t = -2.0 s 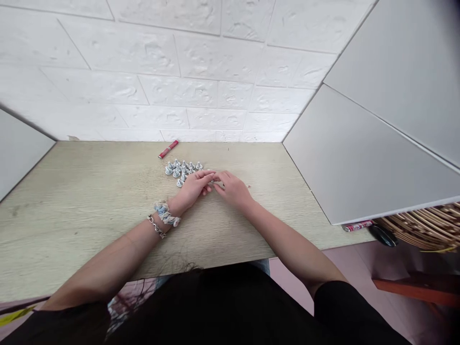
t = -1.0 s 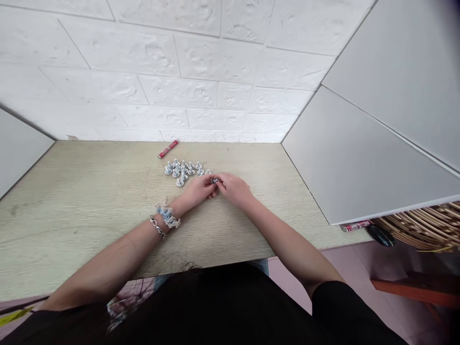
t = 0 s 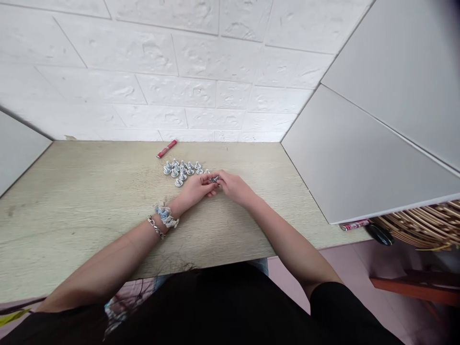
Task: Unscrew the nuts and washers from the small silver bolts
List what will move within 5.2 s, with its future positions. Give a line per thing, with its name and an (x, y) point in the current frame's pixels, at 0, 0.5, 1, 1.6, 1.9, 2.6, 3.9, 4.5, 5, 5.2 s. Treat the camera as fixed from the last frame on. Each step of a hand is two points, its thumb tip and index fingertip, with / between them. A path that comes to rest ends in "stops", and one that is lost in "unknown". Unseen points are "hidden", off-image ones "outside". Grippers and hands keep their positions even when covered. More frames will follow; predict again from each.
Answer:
left hand: (219, 185)/(222, 178) (217, 190)/(225, 185) (217, 188)/(222, 185) (216, 192)/(222, 191) (219, 192)/(224, 187) (216, 191)/(223, 187) (218, 189)/(223, 182) (216, 187)/(222, 182) (219, 189)/(223, 182) (218, 189)/(222, 185)

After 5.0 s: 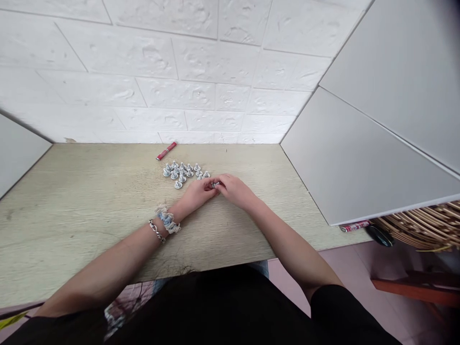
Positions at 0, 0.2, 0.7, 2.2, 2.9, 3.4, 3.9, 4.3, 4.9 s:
left hand: (218, 191)/(223, 184) (217, 191)/(222, 187) (217, 192)/(222, 187) (217, 191)/(224, 184) (217, 191)/(224, 185) (217, 191)/(221, 184) (220, 191)/(217, 186) (216, 188)/(215, 179) (212, 177)/(213, 180)

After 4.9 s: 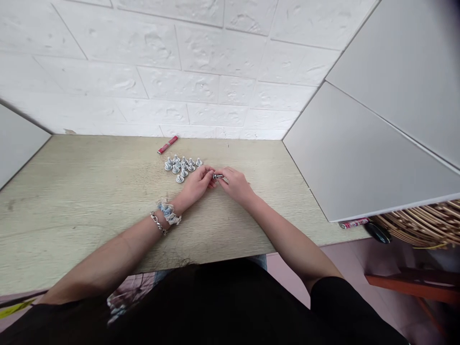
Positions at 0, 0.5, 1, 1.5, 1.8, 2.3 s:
left hand: (213, 171)/(215, 174) (212, 171)/(213, 184) (213, 169)/(212, 188) stops
right hand: (218, 178)/(211, 176) (216, 179)/(210, 177) (215, 179)/(212, 180) (215, 180)/(215, 185) stops

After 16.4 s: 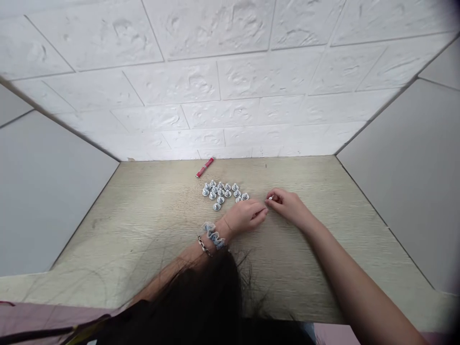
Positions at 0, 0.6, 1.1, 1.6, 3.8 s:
small silver bolt with nut and washer: (270, 198) (268, 195) (258, 189) stops
left hand: (266, 211)/(263, 217) (261, 202)/(264, 191) (258, 194)/(262, 187) (260, 193)/(263, 191) (261, 196)/(263, 186)
right hand: (268, 201)/(268, 202) (267, 193)/(270, 194) (258, 186)/(262, 188) (257, 185)/(260, 191) unknown

